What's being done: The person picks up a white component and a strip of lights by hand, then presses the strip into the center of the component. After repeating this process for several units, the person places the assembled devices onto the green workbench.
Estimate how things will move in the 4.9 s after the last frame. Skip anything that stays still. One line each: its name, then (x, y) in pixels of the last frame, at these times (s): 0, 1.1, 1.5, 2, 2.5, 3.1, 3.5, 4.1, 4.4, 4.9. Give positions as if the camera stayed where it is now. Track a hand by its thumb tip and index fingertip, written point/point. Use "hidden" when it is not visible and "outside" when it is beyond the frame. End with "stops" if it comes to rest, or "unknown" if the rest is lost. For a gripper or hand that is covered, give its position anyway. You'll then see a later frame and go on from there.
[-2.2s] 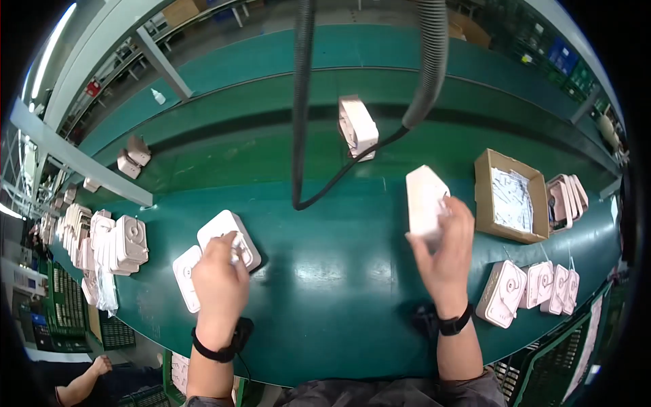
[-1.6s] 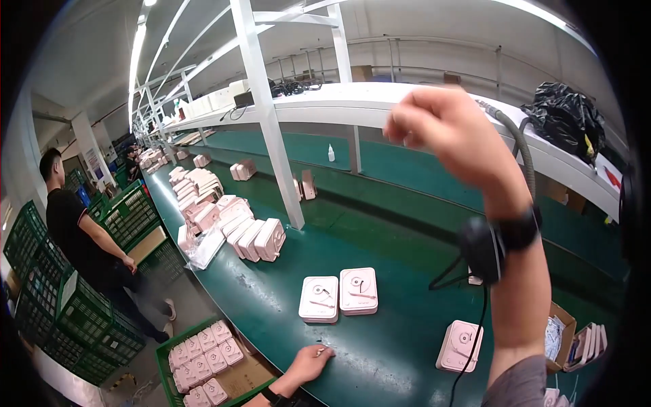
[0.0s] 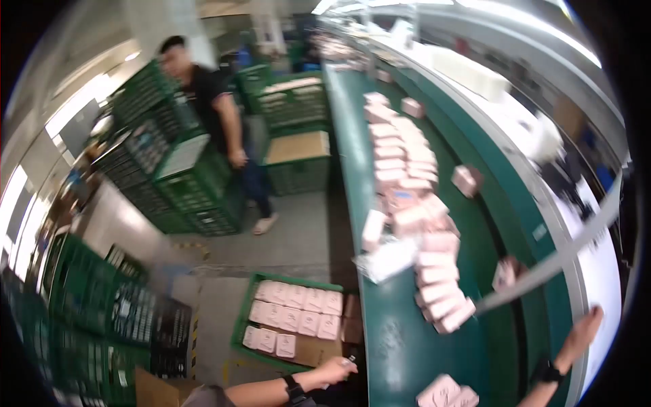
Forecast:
bunch of white LED strips: (350, 359) (300, 343) (189, 359) (182, 361) (202, 332) (346, 371) outside outside outside outside
left hand: (348, 364)/(350, 372) (313, 346)/(317, 352) (196, 355)/(201, 359) (187, 356)/(191, 360) (208, 333)/(211, 339) (349, 377)/(342, 381) outside outside outside outside

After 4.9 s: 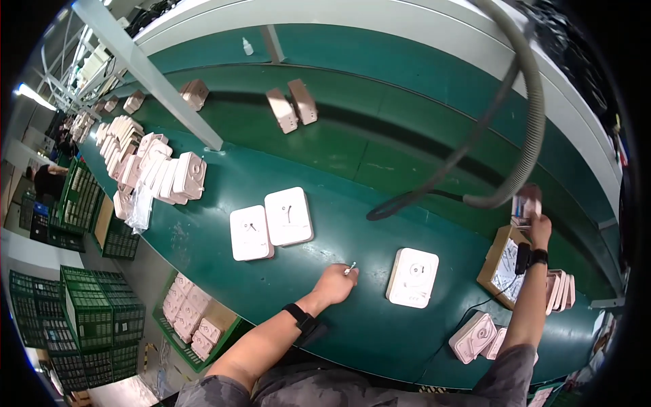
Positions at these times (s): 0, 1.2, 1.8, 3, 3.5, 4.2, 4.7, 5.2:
bunch of white LED strips: (350, 270) (360, 283) hidden (343, 298) (329, 310) (350, 294) (352, 309) (355, 312)
pale pink record-player unit: (412, 277) (412, 277) (412, 277) (387, 307) (386, 306) (378, 301) (374, 314) (373, 320)
pair of pale pink record-player units: (292, 106) (319, 102) (268, 143) (223, 176) stops
left hand: (360, 268)/(355, 283) (367, 288)/(366, 295) (372, 308)/(390, 294) (350, 298)/(343, 309) (348, 318)/(347, 319) (367, 298)/(370, 292) (368, 310)/(375, 306) (372, 311)/(377, 308)
right hand: (533, 212)/(533, 218) (271, 126)/(286, 100) (245, 154)/(270, 138) (380, 320)/(400, 307) (394, 326)/(395, 323) (389, 298)/(394, 293) (384, 312)/(386, 311) (378, 316)/(379, 316)

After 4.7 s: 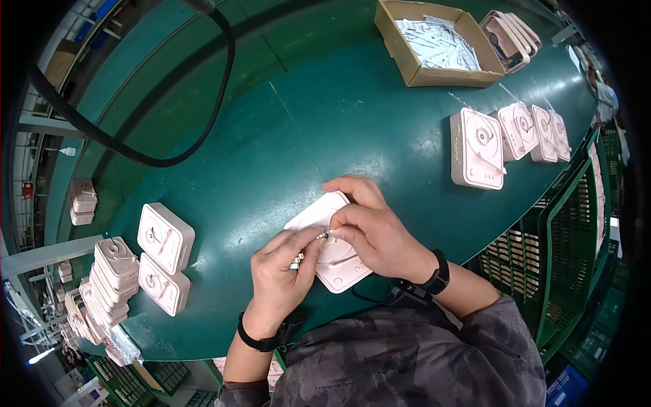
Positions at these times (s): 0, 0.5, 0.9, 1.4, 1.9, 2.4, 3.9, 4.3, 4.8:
bunch of white LED strips: (297, 261) (302, 262) (301, 259) (309, 266) (312, 263) (314, 261) (301, 264) (292, 267) (300, 269)
pale pink record-player unit: (330, 242) (339, 250) (339, 249) (335, 247) (338, 248) (341, 251) (337, 248) stops
right hand: (337, 230)/(338, 226) (334, 240)/(337, 239) (336, 233)/(339, 228) (337, 232)/(338, 227) (335, 235)/(338, 230) stops

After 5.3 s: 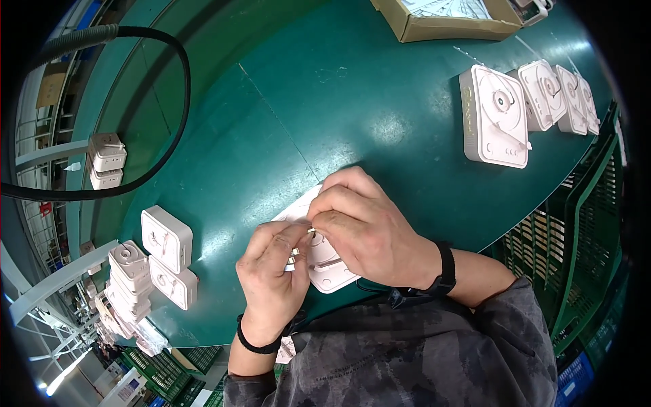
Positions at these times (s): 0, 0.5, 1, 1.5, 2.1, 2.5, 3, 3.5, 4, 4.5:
bunch of white LED strips: (292, 259) (309, 261) (297, 252) (197, 257) (308, 283) (319, 288) (319, 288) (314, 266) (347, 224) (358, 231)
pale pink record-player unit: (321, 244) (323, 242) (313, 235) (441, 128) (455, 101) stops
pale pink record-player unit: (166, 238) (166, 238) (166, 238) (167, 236) (333, 246) (333, 246) (333, 246) (338, 252) (345, 240) (357, 250)
left hand: (303, 244)/(308, 227) (301, 246)/(312, 226) (297, 234)/(293, 218) (192, 246)/(181, 245) (347, 286)/(335, 255) (355, 300)/(347, 253) (352, 292)/(341, 269) (329, 249)/(328, 242) (346, 231)/(337, 215) (360, 241)/(357, 224)
right hand: (326, 230)/(323, 225) (331, 231)/(327, 225) (324, 258)/(316, 220) (449, 186)/(446, 118) (340, 262)/(323, 249) (337, 288)/(329, 282) (352, 287)/(350, 283) (372, 241)/(372, 235) (362, 224)/(360, 220) (366, 224)/(365, 215)

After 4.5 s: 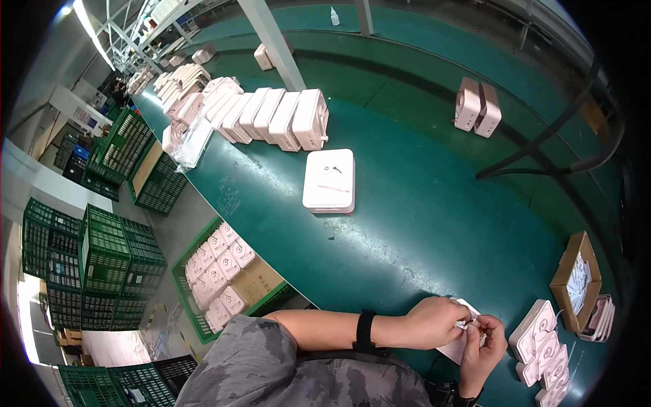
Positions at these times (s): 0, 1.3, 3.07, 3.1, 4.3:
bunch of white LED strips: (463, 324) (432, 307) (423, 290) (423, 288) (417, 248)
pale pink record-player unit: (460, 331) (461, 322) (508, 311) (509, 308) (526, 306)
pale pink record-player unit: (487, 110) (487, 110) (487, 110) (487, 110) (547, 221)
pale pink record-player unit: (467, 104) (467, 104) (467, 104) (467, 104) (521, 215)
left hand: (460, 329)/(465, 321) (445, 313)/(452, 307) (439, 290)/(442, 289) (438, 290)/(441, 288) (434, 248)/(438, 247)
right hand: (474, 325)/(479, 322) (459, 320)/(466, 317) (518, 314)/(522, 312) (520, 312)/(524, 311) (511, 226)/(535, 226)

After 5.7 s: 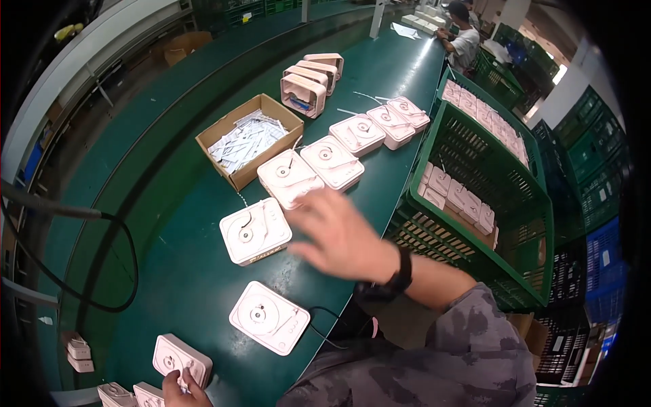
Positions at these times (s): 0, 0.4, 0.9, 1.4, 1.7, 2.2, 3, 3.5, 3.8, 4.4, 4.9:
bunch of white LED strips: hidden (236, 278) (236, 268) (236, 258) (282, 224) (240, 360) (251, 367) (245, 365) (237, 347) stops
pale pink record-player unit: (255, 231) (260, 229) (257, 228) (309, 210) (345, 179) (316, 187) stops
pale pink record-player unit: (357, 134) (357, 134) (350, 136) (372, 101) stops
pale pink record-player unit: (390, 126) (392, 120) (365, 81) stops
pale pink record-player unit: (410, 114) (416, 109) (401, 87) stops
pale pink record-player unit: (270, 317) (270, 317) (270, 317) (270, 317) (270, 317) (269, 321) (257, 321) stops
left hand: (192, 368)/(181, 366) (253, 277)/(221, 252) (263, 269)/(234, 242) (296, 239)/(286, 211) (327, 203)/(314, 179) (248, 342)/(260, 346) (269, 360)/(261, 346) (261, 347)/(254, 338) (246, 328)/(243, 326) stops
right hand: (300, 249)/(298, 213) (410, 139)/(405, 112) (347, 131)/(348, 113) (363, 106)/(373, 85) (352, 176)/(338, 142) (301, 267)/(282, 243) (263, 345)/(257, 340) (263, 333)/(257, 327) (260, 314)/(252, 308) (254, 320)/(253, 315) (252, 318)/(252, 316)

